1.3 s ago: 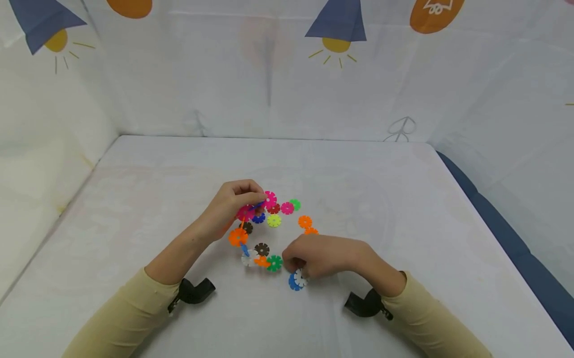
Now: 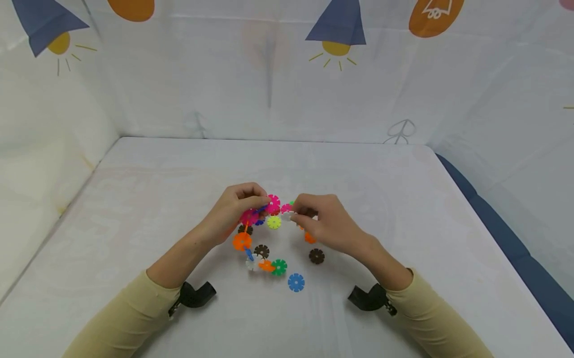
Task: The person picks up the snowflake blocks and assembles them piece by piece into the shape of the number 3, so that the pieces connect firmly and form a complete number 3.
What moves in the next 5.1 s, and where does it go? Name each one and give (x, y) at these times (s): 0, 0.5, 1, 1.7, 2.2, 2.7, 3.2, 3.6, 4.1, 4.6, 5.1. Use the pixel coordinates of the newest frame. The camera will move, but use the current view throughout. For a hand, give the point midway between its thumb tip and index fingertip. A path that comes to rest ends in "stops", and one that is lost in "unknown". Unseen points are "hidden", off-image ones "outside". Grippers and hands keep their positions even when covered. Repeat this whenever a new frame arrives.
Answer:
multicolored snowflake block chain: (242, 242) (245, 244) (246, 245) (243, 245) (245, 247) (245, 246) (242, 244) (238, 241) (233, 238) stops
white snowflake block: (287, 216) (290, 210) (288, 210) (288, 212) (288, 213) (286, 211) (281, 210) (273, 203) (270, 198) stops
left hand: (268, 202) (271, 204) (273, 206) (274, 208) (275, 210) (276, 210) (272, 205) (265, 199) (260, 194) stops
right hand: (292, 223) (293, 218) (292, 220) (294, 220) (293, 221) (291, 220) (292, 220) (293, 260) (296, 288) stops

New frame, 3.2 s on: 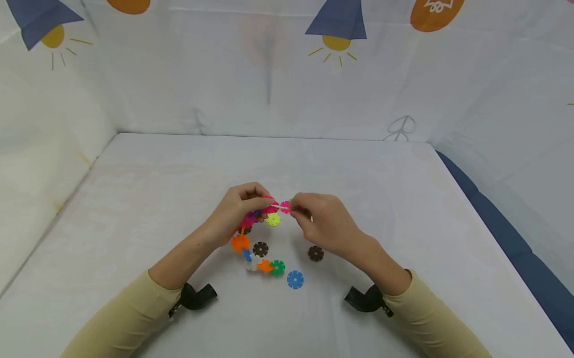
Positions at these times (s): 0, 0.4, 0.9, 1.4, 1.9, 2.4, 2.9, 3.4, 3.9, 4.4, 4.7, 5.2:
multicolored snowflake block chain: (240, 242) (236, 239) (232, 235) (231, 233) (232, 234) (233, 235) (234, 236) (236, 237) (237, 238) (243, 240) (240, 240) (239, 240)
white snowflake block: (281, 207) (272, 201) (270, 195) (268, 195) (269, 195) (270, 195) (271, 196) (273, 199) (276, 201) (277, 202) stops
light blue snowflake block: (295, 279) (295, 279) (292, 281) (292, 282) (298, 281) (291, 254) (285, 227) (292, 207) (293, 205) (294, 203) (292, 206) (290, 208)
left hand: (271, 202) (264, 196) (259, 191) (258, 190) (258, 190) (259, 191) (260, 192) (264, 195) (267, 198) (270, 199) stops
right hand: (291, 218) (293, 257) (295, 286) (296, 286) (299, 284) (290, 258) (288, 229) (295, 209) stops

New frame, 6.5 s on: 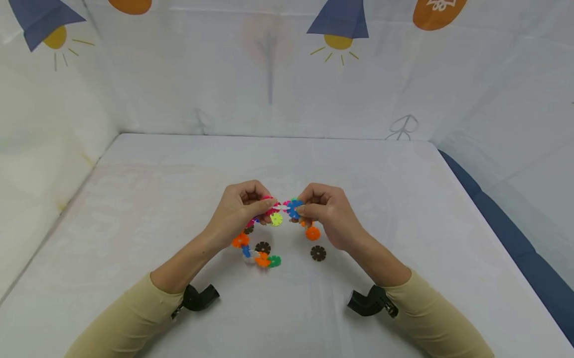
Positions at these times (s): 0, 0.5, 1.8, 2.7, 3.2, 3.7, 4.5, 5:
multicolored snowflake block chain: (240, 240) (241, 239) (239, 232) (244, 230) (246, 229) (250, 231) (254, 232) (252, 236)
white snowflake block: (281, 207) (282, 209) (281, 200) (281, 197) (285, 197) (289, 197) (289, 195) (291, 201)
light blue snowflake block: (295, 209) (294, 211) (292, 202) (293, 197) (297, 196) (300, 196) (300, 193) (303, 202)
right hand: (299, 210) (299, 211) (299, 210) (314, 234) (312, 238) (311, 237) (312, 235) (316, 229)

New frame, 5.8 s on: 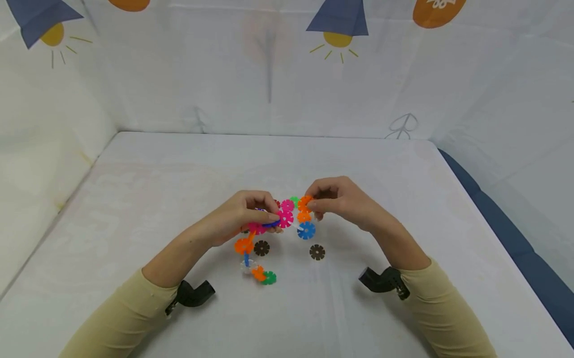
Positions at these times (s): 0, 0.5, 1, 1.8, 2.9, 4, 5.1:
multicolored snowflake block chain: (244, 246) (242, 246) (242, 248) (258, 197) (263, 166) (235, 178) (234, 171)
white snowflake block: (297, 226) (295, 231) (296, 237) (302, 210) (309, 191) (278, 209) (275, 212)
light blue snowflake block: (306, 231) (304, 237) (303, 243) (307, 220) (309, 203) (276, 222) (271, 226)
orange snowflake block: (306, 204) (296, 214) (292, 221) (302, 195) (319, 179) (298, 195) (298, 194)
left hand: (277, 219) (278, 223) (281, 227) (274, 196) (295, 213) (276, 201) (273, 202)
right hand: (308, 207) (298, 216) (296, 224) (302, 196) (319, 177) (297, 196) (298, 197)

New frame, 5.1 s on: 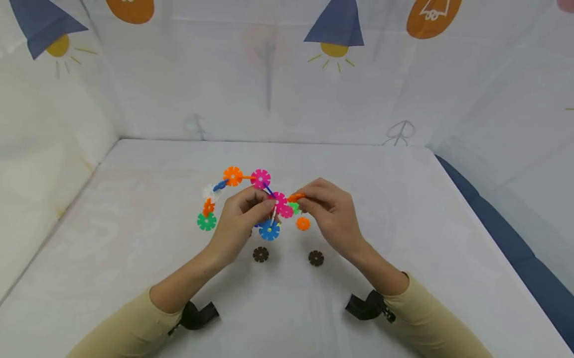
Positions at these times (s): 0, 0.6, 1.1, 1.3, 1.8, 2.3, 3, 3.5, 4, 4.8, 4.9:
multicolored snowflake block chain: (233, 176) (244, 167) (246, 168) (247, 170) (247, 172) (247, 174) (250, 178) (248, 171) (242, 166) (238, 178) (240, 178)
light blue snowflake block: (269, 230) (263, 230) (261, 231) (262, 233) (260, 234) (261, 236) (262, 238) (259, 234) (257, 227) (265, 236) (266, 238)
orange snowflake block: (296, 198) (295, 199) (294, 202) (295, 202) (294, 207) (294, 209) (293, 212) (292, 205) (287, 201) (293, 206) (295, 209)
right hand: (296, 202) (293, 204) (293, 205) (293, 206) (293, 208) (294, 209) (292, 213) (289, 212) (295, 206) (299, 217) (299, 219)

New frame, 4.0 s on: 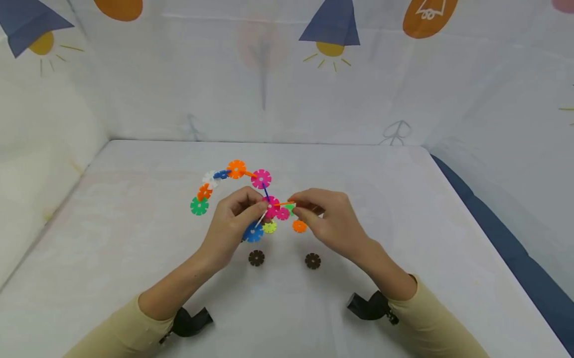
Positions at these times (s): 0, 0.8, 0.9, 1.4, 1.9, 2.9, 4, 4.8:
multicolored snowflake block chain: (237, 169) (232, 181) (235, 182) (240, 182) (238, 182) (235, 181) (237, 178) (235, 174)
white snowflake block: (261, 219) (269, 229) (270, 231) (269, 233) (269, 230) (264, 221) (261, 221) hidden
light blue snowflake block: (253, 232) (261, 240) (262, 242) (262, 243) (263, 240) (261, 233) stops
orange snowflake block: (283, 205) (290, 210) (292, 213) (292, 215) (290, 212) (282, 200) (280, 201) (283, 210)
orange snowflake block: (300, 226) (300, 226) (300, 226) (299, 225) (304, 226) (302, 209) (308, 197) (303, 207)
left hand: (266, 208) (274, 217) (275, 219) (275, 219) (275, 217) (268, 206) (265, 206) (269, 210)
right hand: (292, 210) (296, 220) (296, 221) (297, 232) (300, 233) (299, 215) (304, 199) (298, 211)

